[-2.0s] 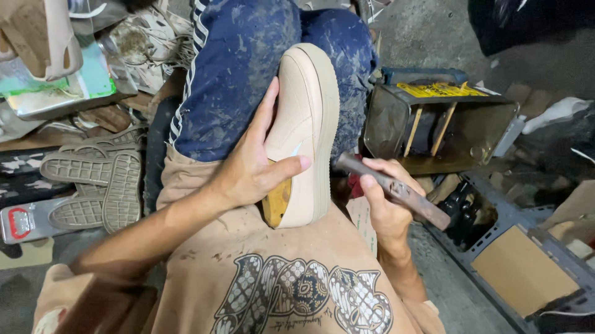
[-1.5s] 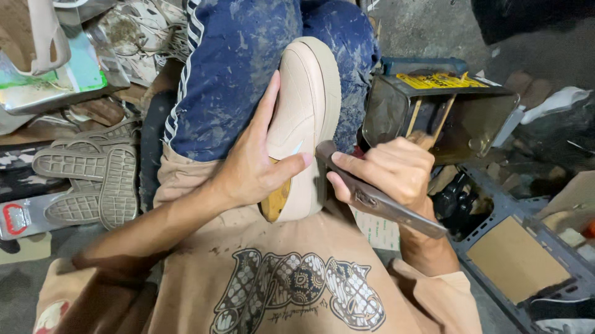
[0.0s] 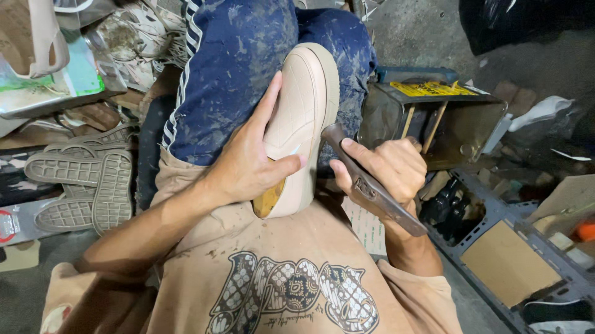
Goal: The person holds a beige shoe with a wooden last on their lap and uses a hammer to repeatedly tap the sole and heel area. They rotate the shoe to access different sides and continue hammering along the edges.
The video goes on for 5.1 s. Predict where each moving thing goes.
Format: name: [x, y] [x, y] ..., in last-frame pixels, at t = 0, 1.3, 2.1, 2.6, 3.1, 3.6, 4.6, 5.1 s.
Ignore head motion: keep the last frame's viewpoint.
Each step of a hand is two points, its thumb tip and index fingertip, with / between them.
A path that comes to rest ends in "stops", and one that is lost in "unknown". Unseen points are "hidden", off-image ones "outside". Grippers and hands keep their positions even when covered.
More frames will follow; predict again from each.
beige slip-on shoe on wooden last: [297, 130] [302, 130] [304, 134] [304, 138] [302, 138] [303, 140] [303, 141] [283, 96]
cobbler's hammer with wooden handle: [370, 186] [389, 168] [391, 171] [419, 137] [412, 151] [414, 105] [416, 97] [475, 133]
left hand: [301, 164]/[277, 78] [301, 171]/[283, 84] [300, 176]/[285, 87] [300, 181]/[287, 93] [298, 183]/[285, 94] [299, 182]/[288, 101] [300, 183]/[292, 104] [264, 152]/[307, 56]
right hand: [336, 166]/[346, 151] [348, 147]/[352, 139] [351, 150]/[361, 135] [359, 141]/[366, 127] [361, 141]/[373, 120] [344, 113]/[352, 103] [347, 103]/[352, 91] [440, 118]/[440, 105]

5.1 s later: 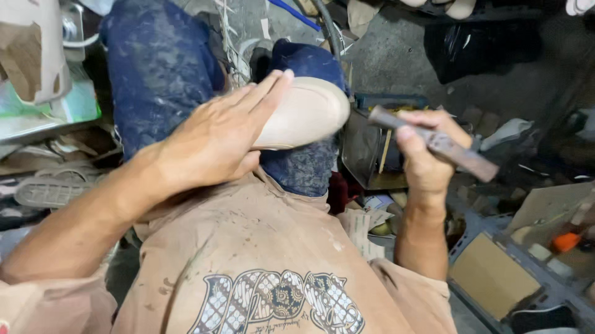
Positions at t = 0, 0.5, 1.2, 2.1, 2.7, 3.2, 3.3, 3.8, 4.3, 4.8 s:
beige slip-on shoe on wooden last: [270, 116] [282, 112] [278, 113] [279, 115] [276, 118] [278, 115] [279, 113] [277, 113] [281, 109] [273, 111]
cobbler's hammer with wooden handle: [435, 144] [386, 173] [387, 172] [404, 161] [411, 150] [399, 163] [391, 164] [412, 180] [406, 180] [414, 144]
left hand: [254, 166]/[289, 82] [321, 140]/[317, 59] [322, 145]/[322, 67] [321, 146]/[324, 73] [320, 141]/[325, 80] [323, 144]/[323, 70] [321, 142]/[323, 67] [317, 160]/[348, 94] [332, 118]/[347, 90] [333, 122]/[346, 99]
right hand: [405, 133]/[405, 122] [360, 152]/[371, 139] [357, 149]/[367, 141] [369, 143]/[378, 129] [363, 134]/[371, 127] [362, 143]/[371, 134] [359, 143]/[370, 134] [381, 162]/[387, 151] [374, 159]/[384, 151] [366, 142]/[386, 140]

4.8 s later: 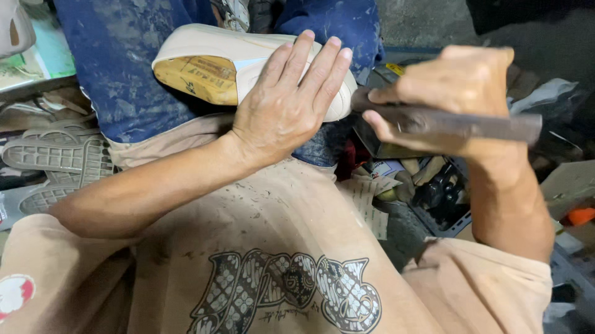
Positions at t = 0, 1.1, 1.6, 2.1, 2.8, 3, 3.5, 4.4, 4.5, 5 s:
beige slip-on shoe on wooden last: [254, 71] [279, 49] [276, 47] [279, 41] [270, 43] [271, 44] [266, 103] stops
cobbler's hammer with wooden handle: [430, 121] [380, 185] [381, 181] [386, 166] [395, 157] [392, 145] [404, 99] [385, 58] [493, 78] [468, 121]
left hand: [329, 88]/[348, 57] [303, 43]/[185, 8] [304, 41]/[189, 5] [304, 42]/[196, 11] [298, 53]/[195, 11] [299, 56]/[206, 13] [286, 135]/[264, 89] [280, 139]/[270, 97] [280, 141]/[265, 99] [284, 139]/[272, 100]
right hand: [368, 116]/[394, 113] [345, 158]/[365, 144] [351, 153]/[366, 143] [349, 139]/[362, 133] [354, 138]/[367, 127] [347, 128]/[357, 124] [401, 128]/[383, 123] [352, 85]/[343, 81] [450, 101]/[431, 86] [434, 130]/[407, 119]

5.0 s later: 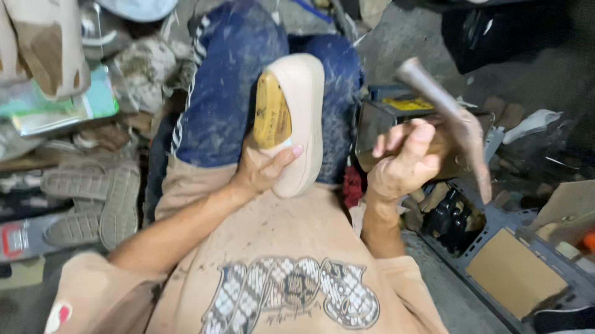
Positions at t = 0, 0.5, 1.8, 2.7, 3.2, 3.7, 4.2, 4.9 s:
beige slip-on shoe on wooden last: [290, 122] [284, 123] [268, 100] [261, 93] [268, 95] [273, 89] [274, 93] [330, 146]
cobbler's hammer with wooden handle: [457, 125] [427, 146] [392, 156] [385, 125] [416, 145] [402, 126] [419, 140] [459, 116]
left hand: [302, 152]/[290, 122] [297, 151]/[285, 119] [283, 130]/[265, 101] [275, 137]/[282, 127] [330, 125]/[299, 80] [330, 122]/[298, 81] [327, 123]/[296, 79] [370, 152]/[367, 114]
right hand: [431, 135]/[407, 129] [403, 147]/[396, 154] [372, 168]/[360, 177] [363, 141]/[361, 139] [388, 159]/[395, 133] [379, 139]/[386, 119] [383, 153]/[366, 173] [434, 130]/[444, 109]

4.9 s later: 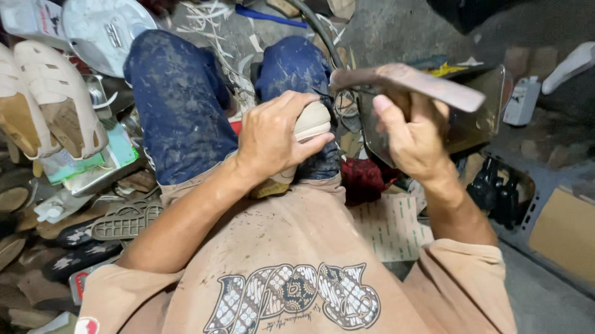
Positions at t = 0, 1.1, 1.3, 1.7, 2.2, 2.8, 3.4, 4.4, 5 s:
beige slip-on shoe on wooden last: [293, 144] [288, 139] [290, 140] [274, 132] [274, 136] [269, 137] [255, 135] [256, 128] [259, 126]
cobbler's hammer with wooden handle: [402, 82] [476, 83] [467, 85] [389, 77] [367, 60] [366, 111] [421, 70] [326, 111] [322, 102]
left hand: [333, 140]/[318, 105] [322, 136]/[316, 100] [322, 139]/[318, 101] [285, 96]/[290, 68] [298, 119]/[294, 80] [287, 111]/[276, 67] [266, 174]/[231, 122] [259, 169]/[234, 119] [260, 169]/[240, 120]
right hand: [382, 102]/[385, 79] [421, 105]/[389, 130] [454, 98]/[430, 109] [373, 92]/[360, 102] [344, 86]/[352, 126] [356, 124]/[343, 132] [412, 92]/[388, 89] [298, 115]/[301, 91] [289, 109]/[292, 94]

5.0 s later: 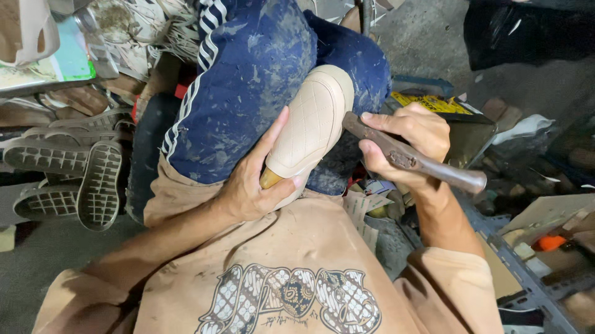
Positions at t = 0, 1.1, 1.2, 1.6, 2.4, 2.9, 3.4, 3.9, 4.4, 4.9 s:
beige slip-on shoe on wooden last: [307, 135] [307, 138] [305, 138] [306, 141] [295, 136] [306, 130] [311, 135] [312, 136] [310, 125] [322, 123]
cobbler's hammer with wooden handle: [404, 156] [413, 143] [410, 127] [417, 135] [417, 202] [411, 190] [428, 181] [456, 146] [427, 197] [429, 191]
left hand: [293, 184]/[284, 117] [298, 187]/[287, 114] [298, 187]/[287, 117] [298, 188]/[287, 115] [261, 191]/[307, 112] [271, 186]/[318, 106] [272, 183]/[323, 118] [261, 186]/[327, 118] [294, 167]/[307, 96] [303, 167]/[319, 97]
right hand: [363, 145]/[368, 125] [365, 139]/[366, 112] [358, 130]/[360, 109] [364, 132]/[365, 104] [388, 191]/[393, 162] [388, 174]/[398, 150] [392, 164]/[397, 149] [404, 158]/[398, 139] [403, 187]/[407, 158] [401, 180]/[410, 155]

